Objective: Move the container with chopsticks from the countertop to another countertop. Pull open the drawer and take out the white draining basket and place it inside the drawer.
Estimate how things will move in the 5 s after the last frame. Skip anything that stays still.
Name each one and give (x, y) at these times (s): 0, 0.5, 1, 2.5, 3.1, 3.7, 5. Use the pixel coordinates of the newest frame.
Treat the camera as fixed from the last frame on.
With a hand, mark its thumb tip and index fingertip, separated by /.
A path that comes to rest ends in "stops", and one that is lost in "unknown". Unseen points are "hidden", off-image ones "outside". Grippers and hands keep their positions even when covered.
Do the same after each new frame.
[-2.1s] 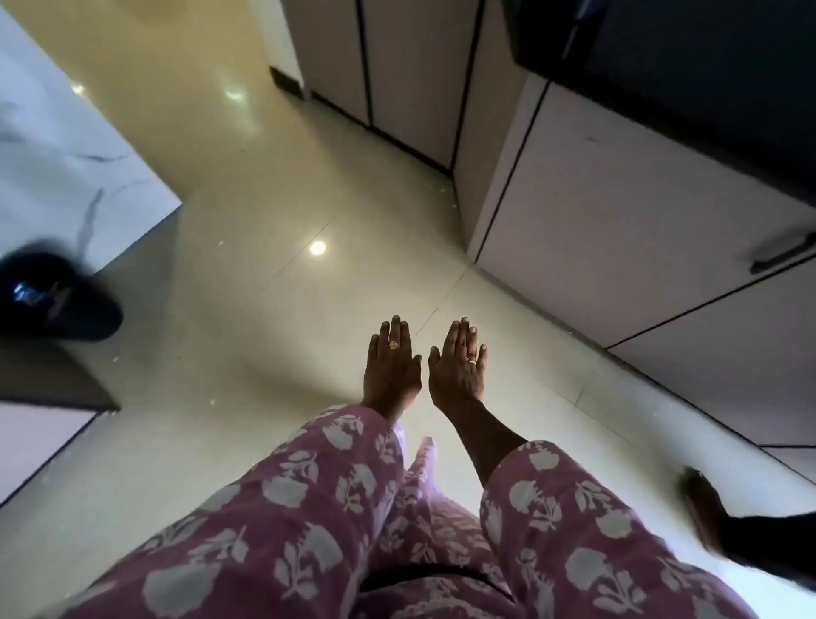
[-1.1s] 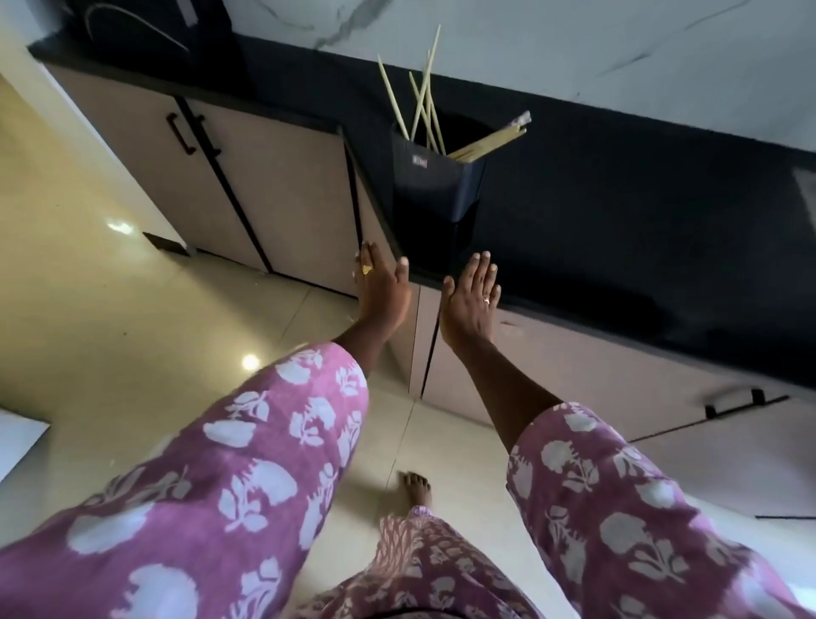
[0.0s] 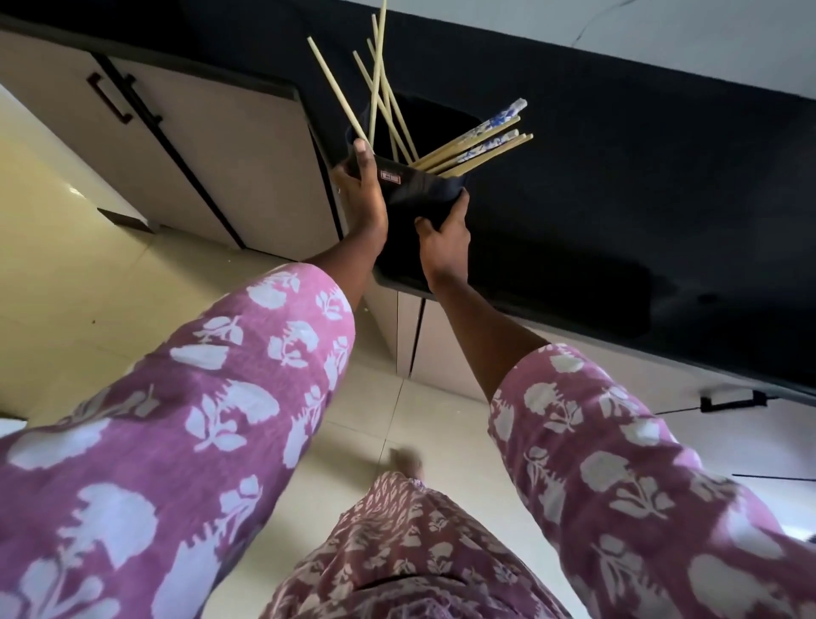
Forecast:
dark ribbed chopstick container: (411, 185) (399, 325) (365, 527) hidden hidden hidden hidden
left hand: (358, 148)/(358, 163) (350, 298)/(346, 295) (323, 555)/(315, 543) unknown
right hand: (419, 222)/(462, 191) (427, 354)/(458, 328) (404, 553)/(409, 516) unknown

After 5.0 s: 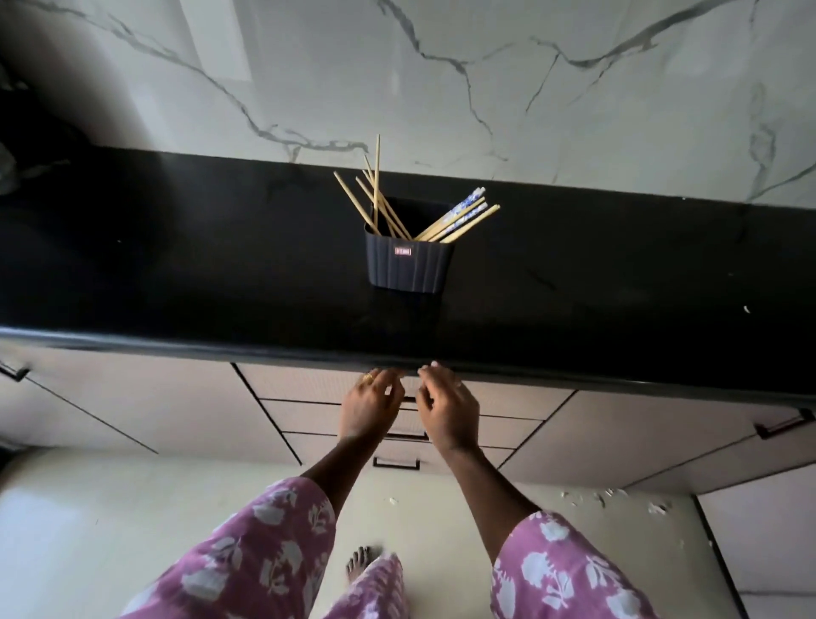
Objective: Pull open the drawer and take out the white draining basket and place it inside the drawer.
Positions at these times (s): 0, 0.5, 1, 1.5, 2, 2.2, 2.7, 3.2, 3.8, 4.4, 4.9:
kitchen drawer with black handle: (408, 389) (405, 390) (403, 406) (400, 488) (388, 604) outside outside stops
white draining basket: hidden hidden hidden (394, 387) (394, 387) (394, 387) (394, 387) (392, 457) (397, 454) (404, 471) (403, 480)
left hand: (399, 381)/(402, 382) (400, 395)/(405, 393) (397, 439)/(395, 449) (392, 513)/(403, 485) (360, 574)/(352, 531) (359, 603)/(348, 554) (325, 546)/(319, 516) (328, 506)/(324, 509) (317, 478)/(318, 464) (320, 495)/(317, 467) (317, 504)/(314, 475)
right hand: (419, 392)/(416, 379) (407, 441)/(408, 422) (399, 467)/(404, 449) (398, 547)/(395, 547) outside/(397, 617) outside/(399, 596) (406, 553)/(425, 551) (450, 415)/(458, 407) (470, 451)/(471, 453) (483, 506)/(478, 505) (484, 511)/(479, 511)

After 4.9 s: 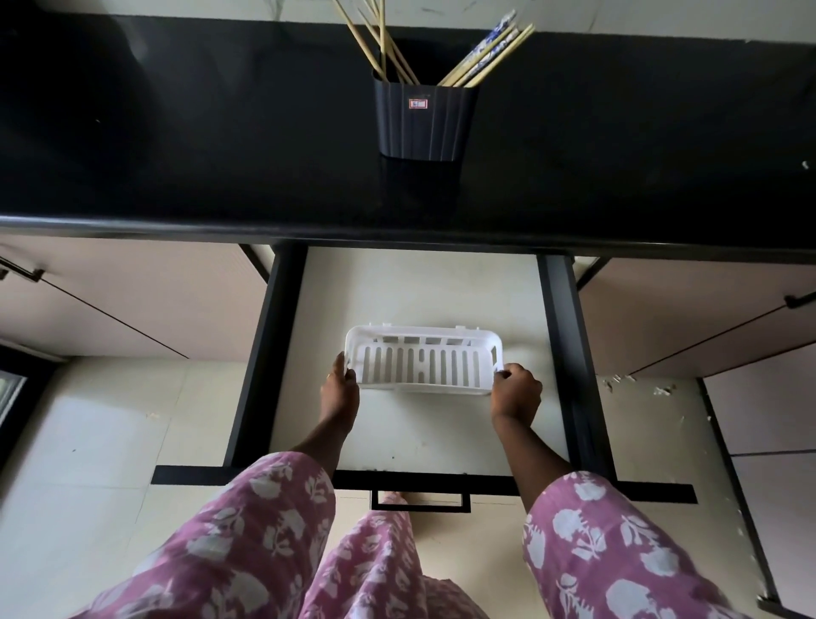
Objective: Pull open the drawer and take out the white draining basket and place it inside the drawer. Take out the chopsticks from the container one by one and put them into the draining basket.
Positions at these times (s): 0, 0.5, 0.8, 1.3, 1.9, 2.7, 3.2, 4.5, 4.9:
wooden chopstick with blue-white end: hidden hidden (497, 58) (494, 51) (503, 32) (446, 90) (381, 319) (414, 339) (406, 299)
left hand: (346, 375)/(340, 352) (329, 341)/(338, 343) (324, 202)/(316, 188) (376, 213)/(326, 172) (366, 253)/(323, 174) stops
right hand: (507, 375)/(502, 377) (508, 351)/(515, 360) (495, 224)/(498, 236) (505, 41)/(513, 72) (507, 20)/(511, 43) (474, 42)/(469, 64) (389, 329)/(397, 334) (405, 343)/(399, 350) (436, 150)/(429, 159)

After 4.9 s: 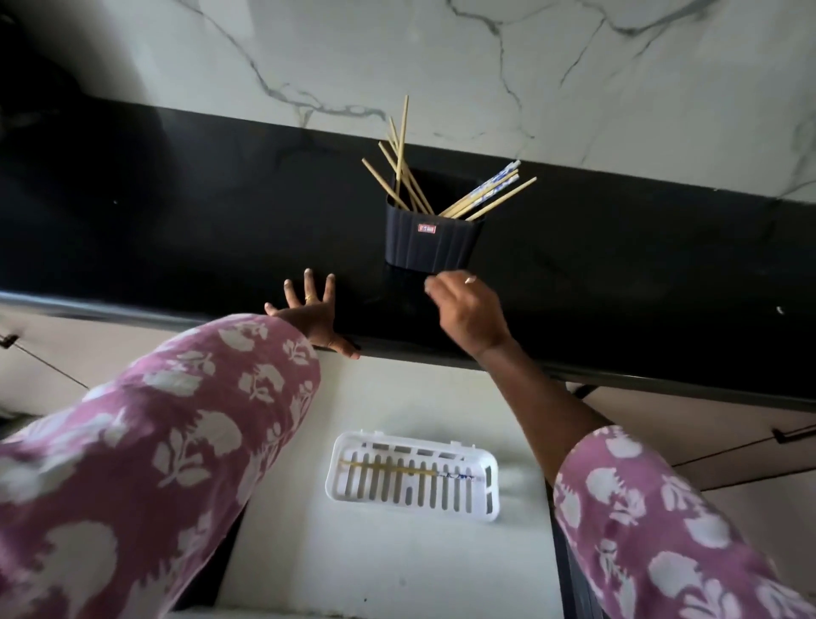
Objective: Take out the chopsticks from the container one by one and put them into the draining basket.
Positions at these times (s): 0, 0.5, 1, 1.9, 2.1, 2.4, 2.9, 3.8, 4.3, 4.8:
wooden chopstick with blue-white end: (501, 199) (494, 196) (519, 175) (410, 391) (368, 438) (407, 483) (408, 473) (398, 473) stops
wooden chopstick with blue-white end: hidden hidden hidden hidden hidden hidden hidden (479, 191) (477, 189) (512, 105)
left hand: (360, 363)/(331, 278) (358, 364)/(330, 278) (358, 364)/(329, 278) (361, 363)/(329, 279) (359, 363)/(329, 278) (359, 364)/(329, 278) (358, 362)/(330, 277) (359, 362)/(329, 277) (359, 362)/(328, 277) (401, 238)/(389, 238)
right hand: (442, 279)/(434, 285) (482, 193)/(489, 203) (534, 156)/(531, 168) (399, 364)/(401, 373) (376, 432)/(365, 431) (385, 470)/(377, 472) (394, 472)/(382, 464) (500, 178)/(496, 204) (497, 167)/(498, 180) (593, 73)/(585, 83)

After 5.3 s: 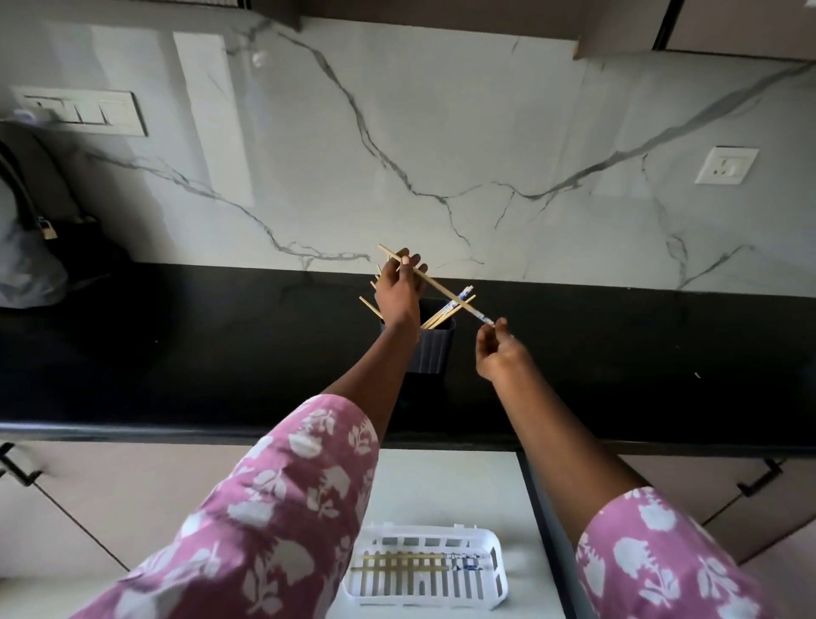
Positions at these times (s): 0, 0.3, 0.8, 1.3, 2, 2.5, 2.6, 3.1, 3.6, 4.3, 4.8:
wooden chopstick with blue-white end: (440, 288) (433, 300) (424, 377) (402, 527) (408, 547) (407, 546) (407, 547) (418, 541) stops
wooden chopstick with blue-white end: (451, 313) (451, 313) (451, 313) (451, 313) (451, 313) (451, 313) (451, 313) (451, 313) (451, 313) (454, 297) (466, 280)
left hand: (406, 262)/(411, 257) (411, 267)/(424, 264) (408, 331)/(416, 334) (366, 398)/(351, 392) (377, 417)/(353, 391) stops
right hand: (496, 314)/(492, 320) (468, 339)/(469, 356) (423, 381)/(423, 375) (415, 528)/(410, 537) (423, 542)/(413, 547) (423, 553)/(413, 556) (423, 552)/(413, 556) (425, 446)/(423, 459) (462, 307)/(467, 320) (469, 277)/(465, 283) (497, 251)/(489, 251)

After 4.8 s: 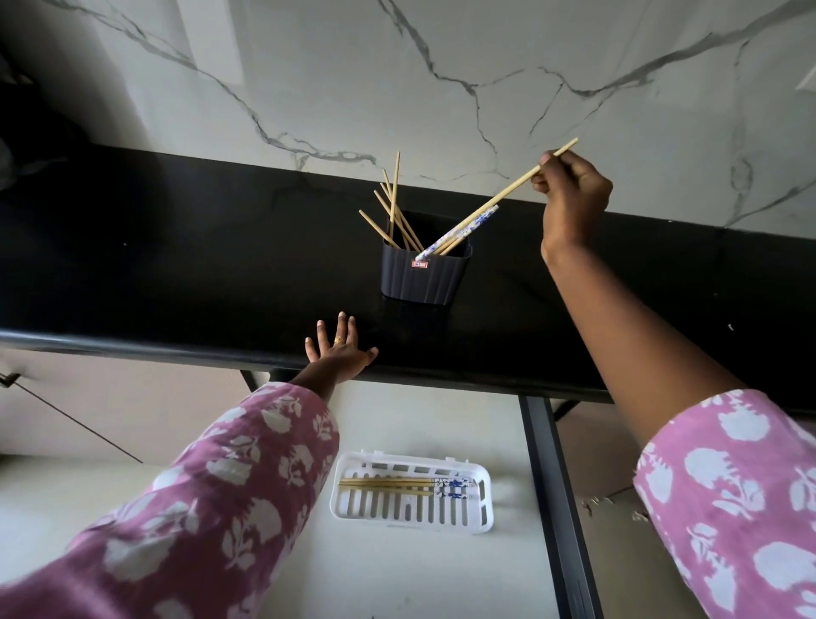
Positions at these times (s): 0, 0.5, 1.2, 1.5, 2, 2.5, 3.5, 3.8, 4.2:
wooden chopstick with blue-white end: (497, 199) (404, 419) (402, 500) (398, 497) (407, 489) stops
wooden chopstick with blue-white end: hidden (467, 229) (467, 229) (467, 229) (467, 229) (467, 229) (463, 229) (478, 205) (516, 189)
left hand: (376, 349)/(351, 318) (376, 352)/(352, 319) (376, 350)/(351, 319) (376, 350)/(351, 318) (376, 350)/(352, 320) (376, 348)/(352, 322) (374, 350)/(352, 319) (374, 349)/(351, 319) (400, 297)/(390, 303)
right hand: (545, 161)/(535, 160) (375, 382)/(380, 390) (367, 483)/(359, 486) (362, 485)/(357, 489) (364, 462)/(368, 471) (420, 357)/(421, 369) (486, 203)/(487, 208) (514, 162)/(504, 174) (587, 159)/(575, 162)

